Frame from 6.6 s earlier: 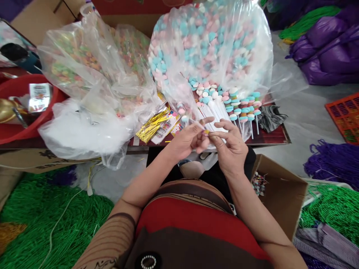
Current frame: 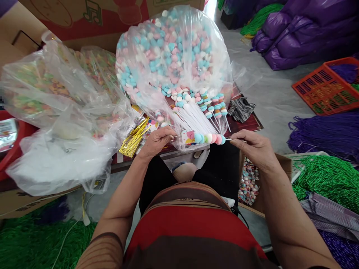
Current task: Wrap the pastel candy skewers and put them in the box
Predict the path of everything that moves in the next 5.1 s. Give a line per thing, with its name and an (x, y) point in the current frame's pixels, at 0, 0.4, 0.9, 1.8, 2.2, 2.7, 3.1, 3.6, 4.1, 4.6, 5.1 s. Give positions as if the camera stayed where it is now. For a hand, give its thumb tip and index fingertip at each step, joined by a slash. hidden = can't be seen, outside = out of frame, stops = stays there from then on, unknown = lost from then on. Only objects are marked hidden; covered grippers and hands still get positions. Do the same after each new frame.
pastel candy skewer with blue top: (210, 138) (206, 134) (211, 138) (216, 124) (209, 102) (183, 118) (209, 133) (211, 134) (220, 137) (222, 132) (214, 137)
clear printed candy wrapper: (184, 137) (186, 137) (185, 136) (186, 131) (193, 134) (187, 134) (180, 127) (185, 134) stops
left hand: (174, 137)/(177, 138) (177, 137)/(179, 138) (175, 135)/(178, 135) (173, 132)/(177, 130) (179, 135)/(183, 134) (179, 133)/(182, 132) (166, 131)/(171, 132) (173, 136)/(177, 135) (172, 135)/(177, 135) (175, 135)/(179, 135) (175, 136)/(179, 135)
right hand: (229, 139)/(230, 141) (231, 140)/(229, 142) (235, 140)/(232, 142) (235, 139)/(232, 140) (211, 130)/(210, 133) (196, 139)/(196, 141) (228, 142)/(227, 143) (236, 140)/(233, 139) (245, 140)/(241, 142) (244, 139)/(240, 140) (239, 142)/(236, 146)

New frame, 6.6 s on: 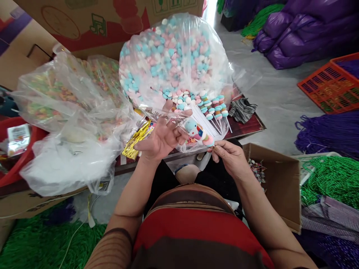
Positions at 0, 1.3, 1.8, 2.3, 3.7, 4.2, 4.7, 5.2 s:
pastel candy skewer with blue top: (200, 134) (188, 132) (183, 129) (187, 118) (182, 121) (201, 132) (219, 137) (196, 127)
clear printed candy wrapper: (179, 126) (170, 118) (172, 117) (185, 114) (180, 116) (201, 129) (221, 136) (197, 125)
left hand: (154, 132)/(175, 104) (200, 127)/(195, 132) (195, 121)/(191, 126) (193, 142)/(195, 124) (200, 127)/(197, 111) (209, 153)/(207, 164) (213, 151)/(210, 156) (187, 141)/(181, 148)
right hand: (215, 146)/(210, 148) (202, 147)/(199, 151) (198, 145)/(193, 153) (198, 145)/(194, 149) (195, 145)/(191, 150) (222, 137)/(209, 124) (210, 141)/(212, 127) (184, 127)/(186, 125)

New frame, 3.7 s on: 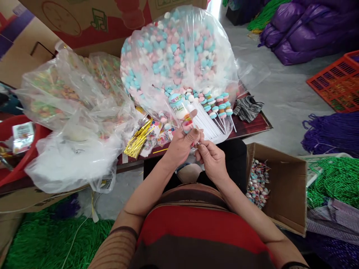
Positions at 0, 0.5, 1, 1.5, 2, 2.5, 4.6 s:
pastel candy skewer with blue top: (185, 120) (204, 131) (223, 137) (199, 126) (118, 127) (122, 128) (159, 122)
clear printed candy wrapper: (183, 114) (205, 128) (225, 136) (200, 124) (116, 126) (121, 126) (159, 120)
gold twist tie: hidden hidden hidden hidden hidden (152, 130) (160, 137)
left hand: (204, 127)/(200, 109) (213, 154)/(210, 165) (217, 151)/(214, 156) (189, 140)/(183, 147) (125, 131)/(133, 141) (129, 133)/(135, 141) unknown
right hand: (198, 144)/(194, 150) (227, 137)/(213, 123) (214, 141)/(217, 127) (187, 127)/(189, 124) (155, 126)/(152, 128) (153, 131)/(155, 133) (159, 138)/(164, 140)

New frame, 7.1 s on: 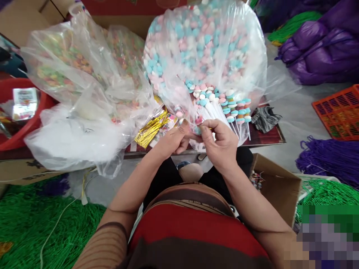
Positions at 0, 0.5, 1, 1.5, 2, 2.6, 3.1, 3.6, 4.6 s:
pastel candy skewer with blue top: (197, 130) (209, 148) (279, 175) hidden hidden hidden hidden hidden hidden
clear printed candy wrapper: (197, 132) (210, 151) (278, 172) hidden hidden hidden hidden hidden hidden
gold twist tie: (201, 126) (208, 132) (283, 183) hidden hidden hidden hidden hidden hidden
clear printed candy wrapper: hidden hidden hidden hidden hidden (184, 129) (188, 127) (202, 139) (204, 137)
left hand: (188, 118)/(193, 143) (202, 150)/(211, 152) (188, 140)/(194, 139) (181, 131)/(179, 130) (182, 124)/(180, 127) (185, 130)/(179, 126) (184, 130)/(181, 130) (199, 136)/(187, 146) (191, 130)/(187, 140)
right hand: (201, 126)/(198, 129) (211, 131)/(209, 136) (277, 175)/(283, 177) (251, 155)/(247, 151) (214, 148)/(207, 146) (189, 131)/(188, 126) (195, 126)/(195, 128) (211, 131)/(214, 148) (214, 132)/(210, 136)

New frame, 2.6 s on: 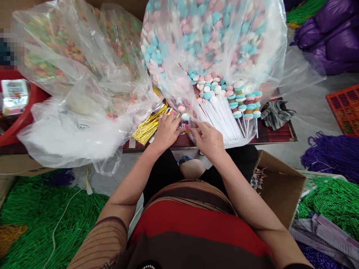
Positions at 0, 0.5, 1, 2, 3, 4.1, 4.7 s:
clear printed candy wrapper: (186, 126) (190, 123) (205, 138) (207, 135) (179, 129) (187, 120) (199, 127)
pastel candy skewer with pink top: (257, 105) (257, 105) (257, 105) (257, 105) (257, 105) (257, 105) (232, 95)
left hand: (186, 127)/(181, 122) (185, 127)/(183, 126) (202, 135)/(188, 145) (193, 128)/(188, 138) (173, 121)/(177, 121) (171, 122)/(174, 122) (186, 126)/(188, 126)
right hand: (191, 128)/(190, 122) (198, 123)/(197, 125) (216, 130)/(218, 147) (219, 129)/(214, 133) (182, 133)/(176, 135) (212, 118)/(208, 124) (250, 124)/(236, 124)

